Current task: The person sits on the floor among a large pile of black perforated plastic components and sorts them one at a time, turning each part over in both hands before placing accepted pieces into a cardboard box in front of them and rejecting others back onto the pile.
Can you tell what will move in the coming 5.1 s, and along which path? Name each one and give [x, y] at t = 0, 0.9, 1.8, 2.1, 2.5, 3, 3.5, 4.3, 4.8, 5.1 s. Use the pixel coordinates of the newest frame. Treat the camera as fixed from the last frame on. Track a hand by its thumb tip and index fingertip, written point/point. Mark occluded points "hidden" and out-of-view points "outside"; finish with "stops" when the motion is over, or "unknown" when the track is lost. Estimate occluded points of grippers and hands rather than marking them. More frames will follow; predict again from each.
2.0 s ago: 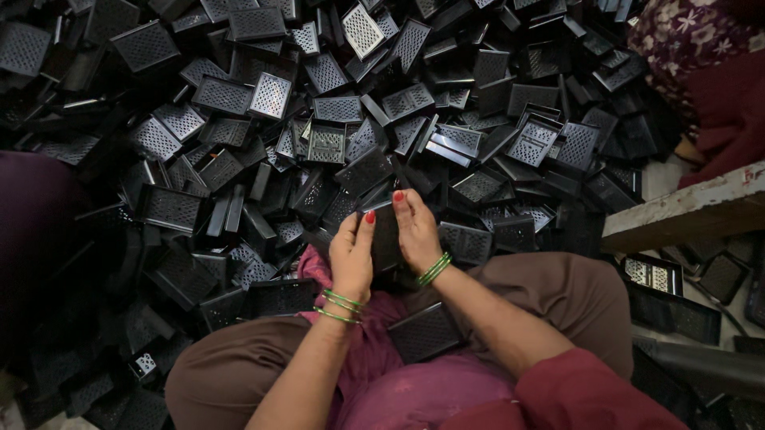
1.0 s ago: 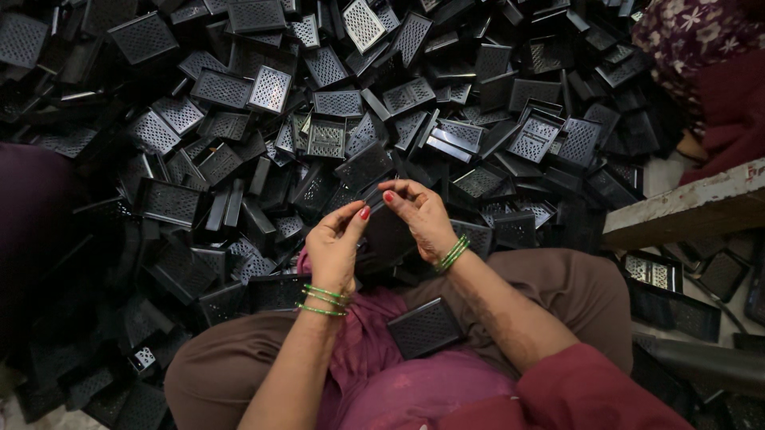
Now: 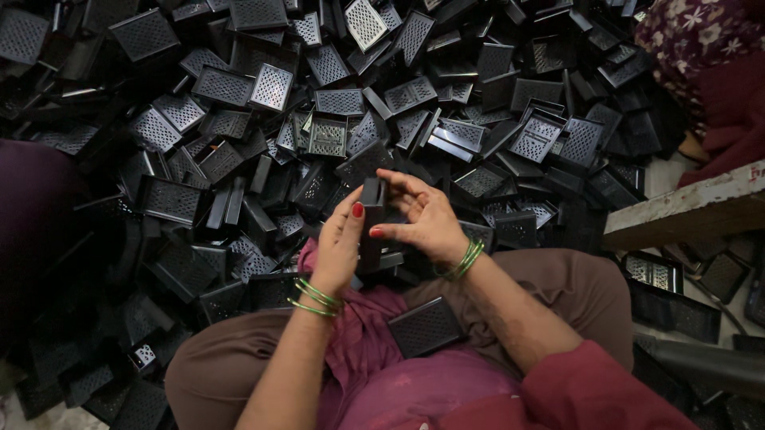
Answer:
black perforated plastic grater box: [372, 221] [366, 213] [366, 214] [367, 217] [369, 212] [379, 209] [377, 222] [411, 260] [408, 336] [408, 336]
black plastic grater tray with metal blade: hidden hidden hidden hidden hidden hidden hidden [350, 226] [343, 210] [310, 186]
left hand: [357, 206]/[368, 186] [355, 221]/[352, 181] [361, 242]/[347, 187] [360, 246]/[348, 186] [351, 235]/[355, 185] [366, 222]/[375, 203] [366, 205]/[357, 222] [326, 191]/[346, 209] [366, 223]/[343, 205] [333, 198]/[329, 188]
right hand: [378, 236]/[379, 174] [375, 245]/[382, 173] [377, 253]/[371, 184] [380, 259]/[371, 188] [377, 249]/[381, 180] [383, 223]/[392, 178] [396, 190]/[392, 194] [404, 249]/[410, 245] [383, 217]/[367, 182] [388, 212]/[374, 190]

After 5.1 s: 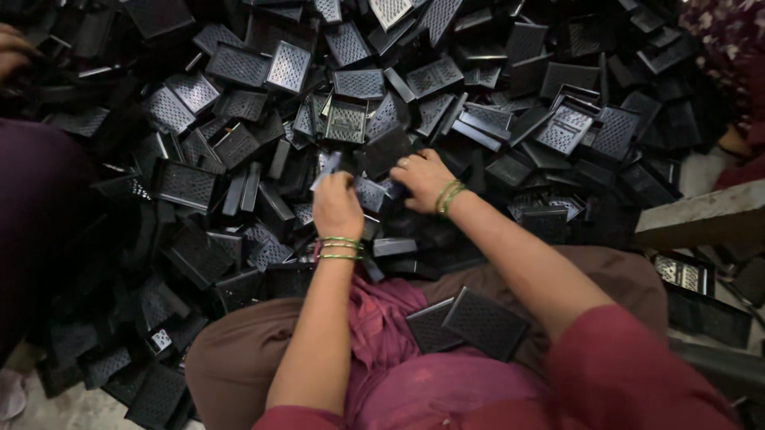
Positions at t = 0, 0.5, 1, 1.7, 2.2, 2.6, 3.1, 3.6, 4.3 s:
black perforated plastic grater lid: [404, 191] [430, 197] [414, 214] [411, 208] [411, 201] [408, 206] [383, 206] [473, 295] [502, 333]
black plastic grater tray with metal blade: [331, 174] [407, 211] [404, 214] [403, 206] [406, 200] [407, 202] [378, 204] [475, 303] hidden
left hand: [353, 187]/[350, 177] [397, 199]/[379, 160] [399, 205]/[393, 186] [397, 196]/[388, 167] [402, 200]/[390, 168] [404, 202]/[389, 168] [371, 178]/[364, 196] [354, 184]/[344, 195] [375, 210]/[352, 203]
right hand: [408, 203]/[395, 179] [442, 175]/[420, 175] [402, 205]/[410, 186] [415, 198]/[409, 164] [414, 205]/[410, 154] [415, 212]/[411, 156] [395, 229]/[394, 195] [497, 309]/[469, 285] [386, 178]/[382, 141]

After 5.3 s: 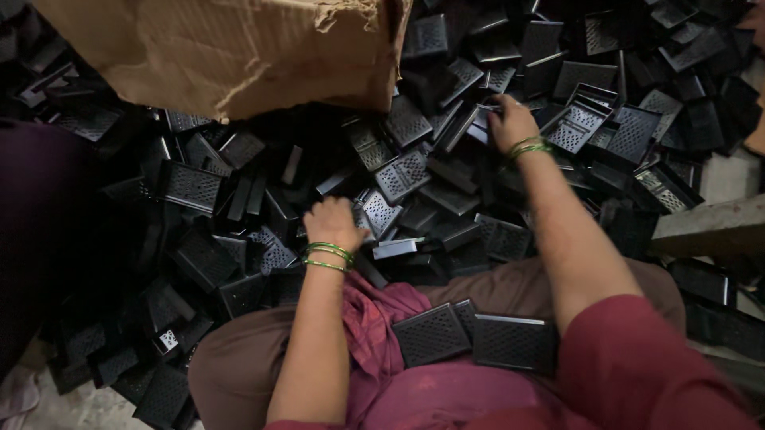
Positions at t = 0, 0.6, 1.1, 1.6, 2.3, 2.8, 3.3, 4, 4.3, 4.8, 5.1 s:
black perforated plastic grater lid: [480, 129] [483, 144] [445, 164] [437, 207] [446, 210] [429, 214] [472, 288] [423, 353] stops
black plastic grater tray with metal blade: [356, 213] [361, 197] [365, 179] [417, 204] [437, 212] [428, 219] [470, 297] hidden hidden hidden hidden
black plastic grater tray with metal blade: hidden hidden hidden hidden hidden hidden hidden hidden [349, 252] [365, 175] [376, 180]
left hand: [366, 234]/[344, 209] [381, 214]/[346, 177] [385, 206]/[366, 157] [431, 241]/[421, 181] [444, 255]/[435, 192] [422, 219]/[408, 214] [374, 197]/[363, 205] [383, 229]/[351, 223] [365, 254]/[343, 243] [354, 196]/[352, 174] [353, 190]/[384, 177]
right hand: [488, 113]/[495, 94] [481, 138]/[478, 132] [460, 182]/[467, 139] [439, 245]/[440, 186] [464, 213]/[456, 184] [450, 198]/[451, 199] [454, 299]/[456, 289] [465, 156]/[486, 138] [475, 160]/[498, 141] [481, 136]/[492, 108] [474, 135]/[498, 88]

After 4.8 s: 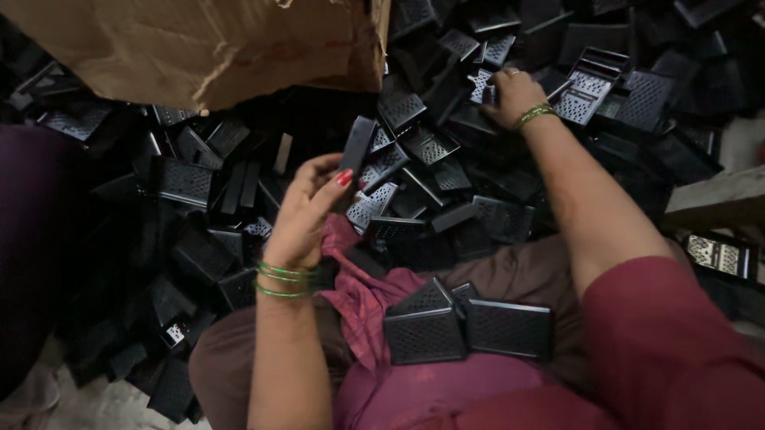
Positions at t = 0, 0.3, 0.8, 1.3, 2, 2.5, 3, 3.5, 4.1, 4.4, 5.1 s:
black plastic grater tray with metal blade: [355, 155] [365, 159] [345, 156] [396, 193] [393, 177] [401, 173] [389, 207] [458, 274] hidden hidden hidden
black perforated plastic grater lid: hidden [490, 84] [505, 83] [412, 186] [410, 174] [413, 170] [392, 205] [464, 266] [506, 336] stops
black plastic grater tray with metal blade: hidden hidden hidden hidden hidden hidden hidden hidden [387, 158] [387, 175] [325, 151]
left hand: [343, 177]/[343, 155] [342, 172]/[373, 156] [304, 148]/[358, 139] [398, 209]/[392, 169] [396, 216]/[384, 162] [398, 204]/[390, 159] [357, 180]/[375, 188] [358, 171]/[353, 167] [391, 180]/[368, 151] [398, 186]/[367, 160] [327, 155]/[326, 145]
right hand: [481, 109]/[491, 78] [474, 109]/[496, 56] [483, 108]/[512, 64] [411, 190]/[413, 155] [403, 212]/[411, 139] [411, 210]/[410, 138] [406, 185]/[410, 176] [449, 263]/[454, 260] [476, 127]/[500, 96] [477, 140]/[503, 114] [516, 108]/[530, 92]

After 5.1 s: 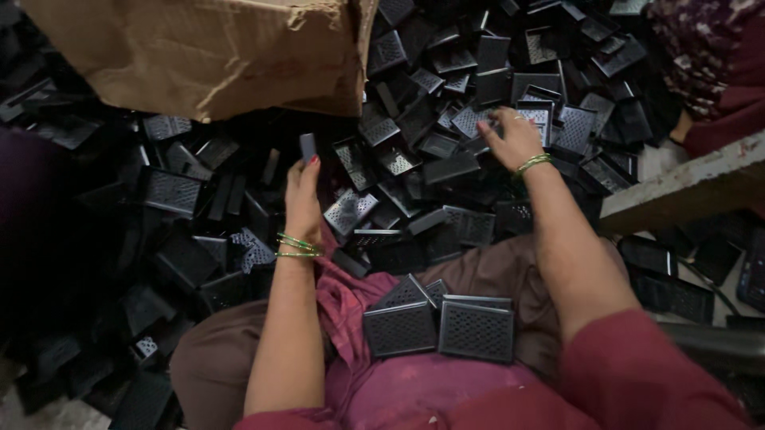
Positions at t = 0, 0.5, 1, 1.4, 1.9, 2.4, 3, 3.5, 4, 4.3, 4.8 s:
black plastic grater tray with metal blade: [310, 161] [352, 175] [366, 176] [365, 174] [377, 167] [382, 168] [379, 165] [378, 160] [390, 168] [376, 187] [427, 198]
black perforated plastic grater lid: hidden hidden [473, 153] [484, 133] [393, 159] [394, 166] [389, 164] [386, 159] [392, 167] [379, 186] [429, 197]
left hand: [312, 163]/[310, 157] [348, 166]/[356, 167] [357, 173]/[364, 156] [363, 181]/[359, 152] [386, 206]/[373, 155] [389, 211]/[376, 158] [388, 210]/[376, 156] [388, 200]/[374, 150] [386, 174]/[386, 167] [349, 164]/[350, 162] [331, 160]/[342, 172]
right hand: [477, 129]/[487, 117] [464, 156]/[478, 124] [457, 158]/[462, 147] [470, 150]/[481, 126] [392, 197]/[385, 133] [396, 206]/[389, 145] [390, 202]/[385, 143] [389, 186]/[384, 141] [399, 150]/[408, 146] [387, 167]/[394, 163] [427, 177]/[439, 176]

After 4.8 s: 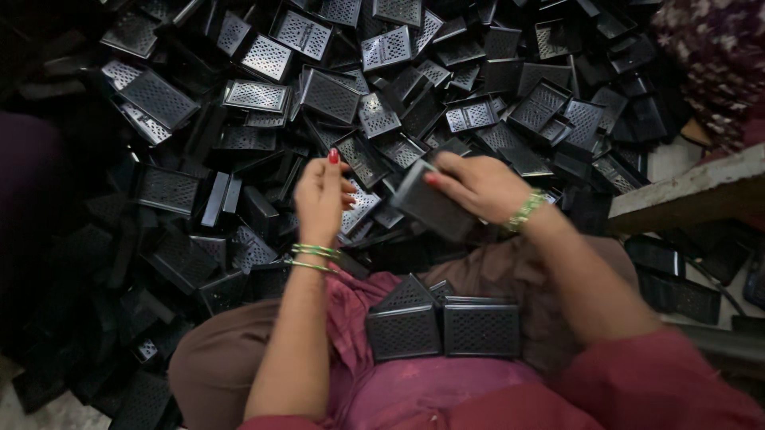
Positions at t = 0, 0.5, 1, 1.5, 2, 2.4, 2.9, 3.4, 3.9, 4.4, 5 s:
black perforated plastic grater lid: [435, 201] [528, 329] stops
black perforated plastic grater lid: [331, 97] [331, 97] [319, 94] [354, 128] [422, 123] [498, 90] [542, 65] [417, 153] [393, 187] [396, 191] [395, 194]
black plastic grater tray with metal blade: hidden hidden hidden hidden hidden hidden [385, 138] [370, 179] [361, 184] [367, 184] [374, 189]
left hand: [333, 160]/[345, 171] [349, 192]/[329, 185] [352, 162]/[358, 169] [350, 164]/[366, 169] [382, 186]/[349, 168] [371, 187]/[351, 163] [394, 165]/[401, 152] [385, 199]/[367, 153] [380, 212]/[360, 163] [383, 213]/[361, 166] [396, 213]/[372, 165]
right hand: [434, 179]/[445, 177] [455, 207]/[452, 195] [330, 131]/[335, 81] [353, 139]/[365, 126] [431, 141]/[427, 147] [529, 122]/[482, 113] [550, 103]/[511, 85] [436, 196]/[417, 152] [410, 225]/[395, 176] [409, 233]/[399, 178] [406, 238]/[400, 183]

